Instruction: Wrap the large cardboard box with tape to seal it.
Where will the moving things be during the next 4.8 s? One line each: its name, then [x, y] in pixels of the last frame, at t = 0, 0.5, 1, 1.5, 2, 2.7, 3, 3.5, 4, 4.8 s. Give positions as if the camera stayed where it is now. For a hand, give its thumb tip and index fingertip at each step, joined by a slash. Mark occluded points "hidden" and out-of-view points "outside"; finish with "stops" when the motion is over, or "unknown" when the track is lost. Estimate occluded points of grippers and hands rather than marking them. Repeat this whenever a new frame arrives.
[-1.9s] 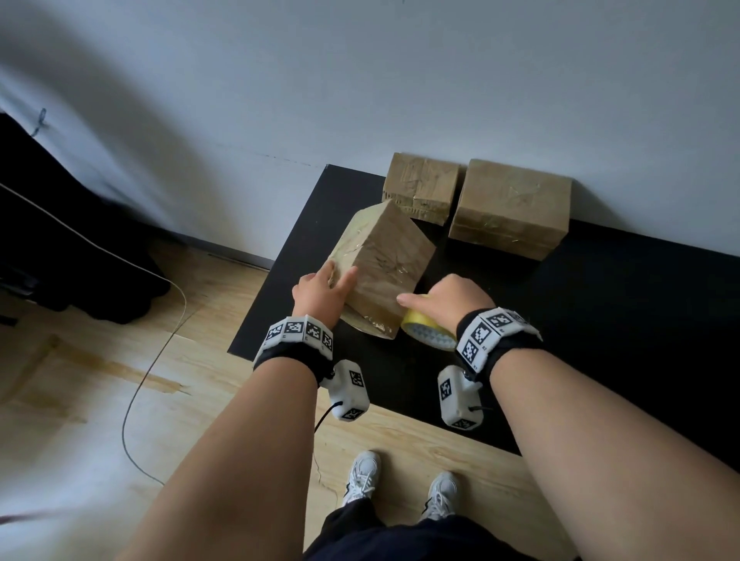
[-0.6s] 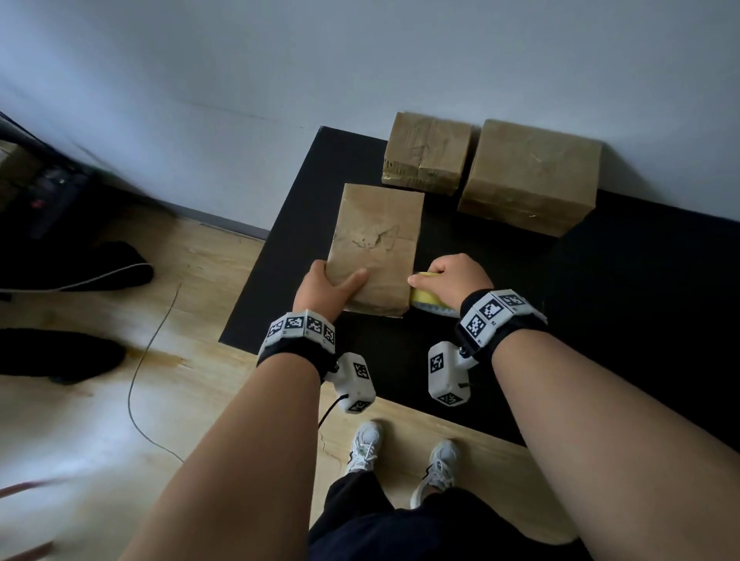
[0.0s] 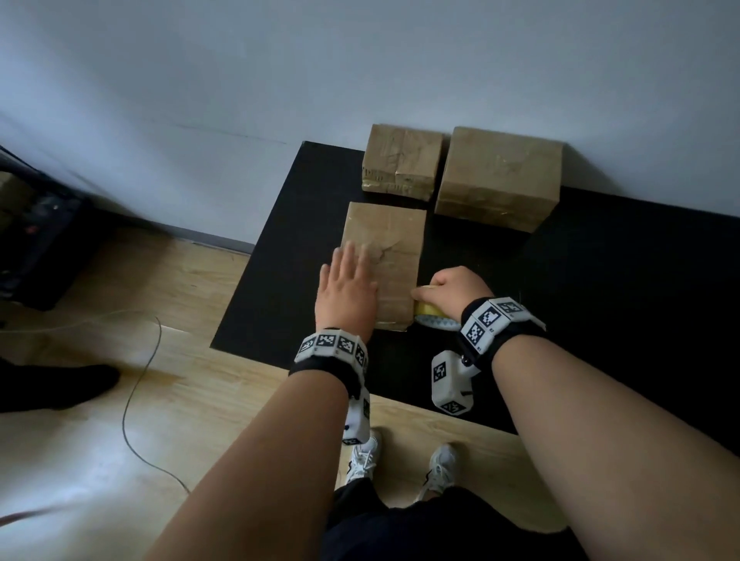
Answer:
yellow and black utility knife: hidden hidden hidden [512, 332] [508, 294] [447, 309] [440, 311] [458, 305] [503, 318] hidden
left hand: [376, 276]/[360, 239] [396, 287]/[386, 257] [421, 286]/[390, 249] [421, 287]/[396, 250] [426, 279]/[398, 244] [408, 285]/[392, 253] [408, 285]/[392, 254] [409, 283]/[392, 251] [409, 282]/[393, 251] [405, 286]/[393, 252]
right hand: [410, 291]/[430, 305] [422, 292]/[433, 307] [476, 283]/[482, 289] [502, 344]/[527, 318] [506, 296]/[510, 291] [443, 316]/[450, 275] [431, 317]/[449, 274] [451, 310]/[452, 285] [502, 323]/[516, 307] [440, 306]/[433, 295]

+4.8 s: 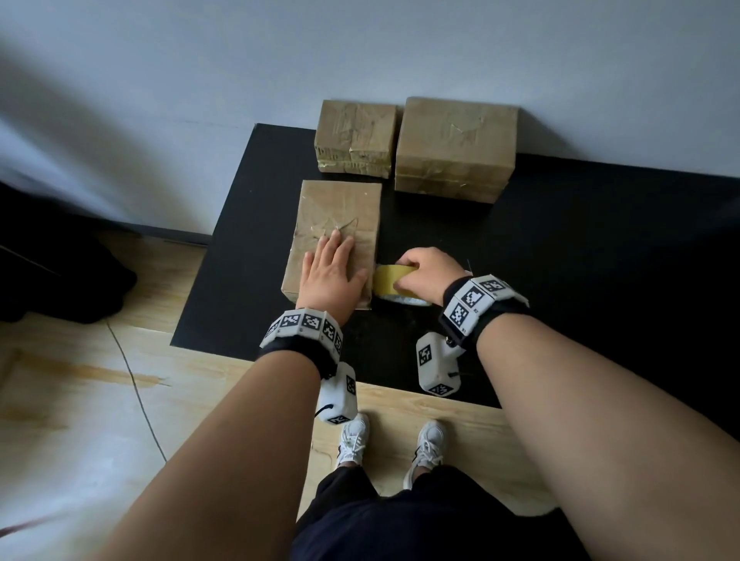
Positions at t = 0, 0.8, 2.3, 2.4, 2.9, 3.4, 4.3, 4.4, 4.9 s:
oblong cardboard box with torn top: [334, 241] [334, 241] [334, 241] [334, 241] [334, 241] [334, 241] [316, 251] [312, 252] [322, 256]
yellowish tape roll: [400, 285] [420, 254] [426, 250] [426, 249] [423, 241] [425, 261] [421, 255] stops
left hand: [361, 266]/[348, 232] [395, 241]/[382, 211] [409, 224]/[412, 224] [402, 221]/[407, 218] [384, 215]/[387, 219] [313, 253]/[310, 228] [308, 267]/[282, 271] [301, 264]/[275, 267] [300, 257]/[292, 249]
right hand: [398, 284]/[391, 273] [416, 260]/[418, 240] [422, 252]/[426, 234] [422, 249]/[421, 232] [428, 254]/[426, 236] [419, 273]/[413, 260] [349, 268]/[363, 277] [347, 266]/[363, 260] [361, 261]/[368, 274]

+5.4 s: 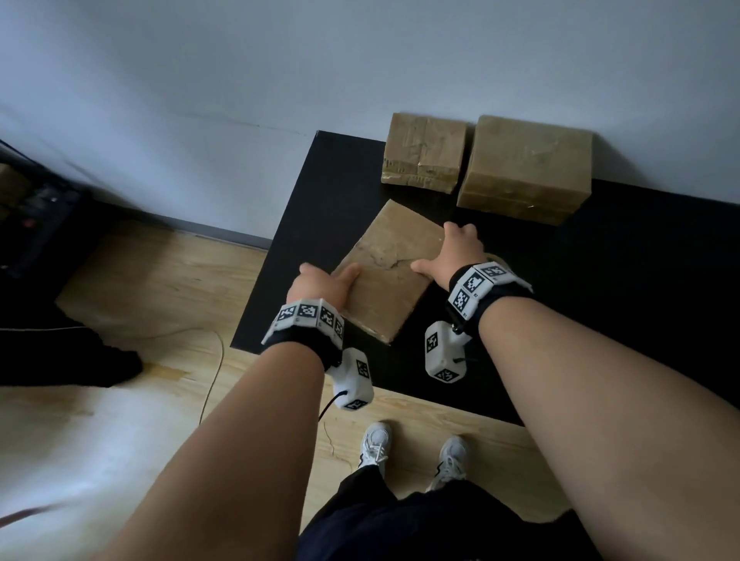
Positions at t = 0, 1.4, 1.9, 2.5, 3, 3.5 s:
oblong cardboard box with torn top: [387, 270] [387, 230] [616, 186] outside [712, 175] [705, 177]
left hand: [359, 266]/[314, 276] [337, 216]/[322, 212] [541, 161]/[518, 154] [656, 202]/[634, 209] [635, 194]/[614, 188] [619, 204]/[605, 171]
right hand: [414, 264]/[447, 228] [429, 223]/[460, 236] [655, 200]/[671, 222] outside [703, 212]/[708, 206] [692, 213]/[716, 200]

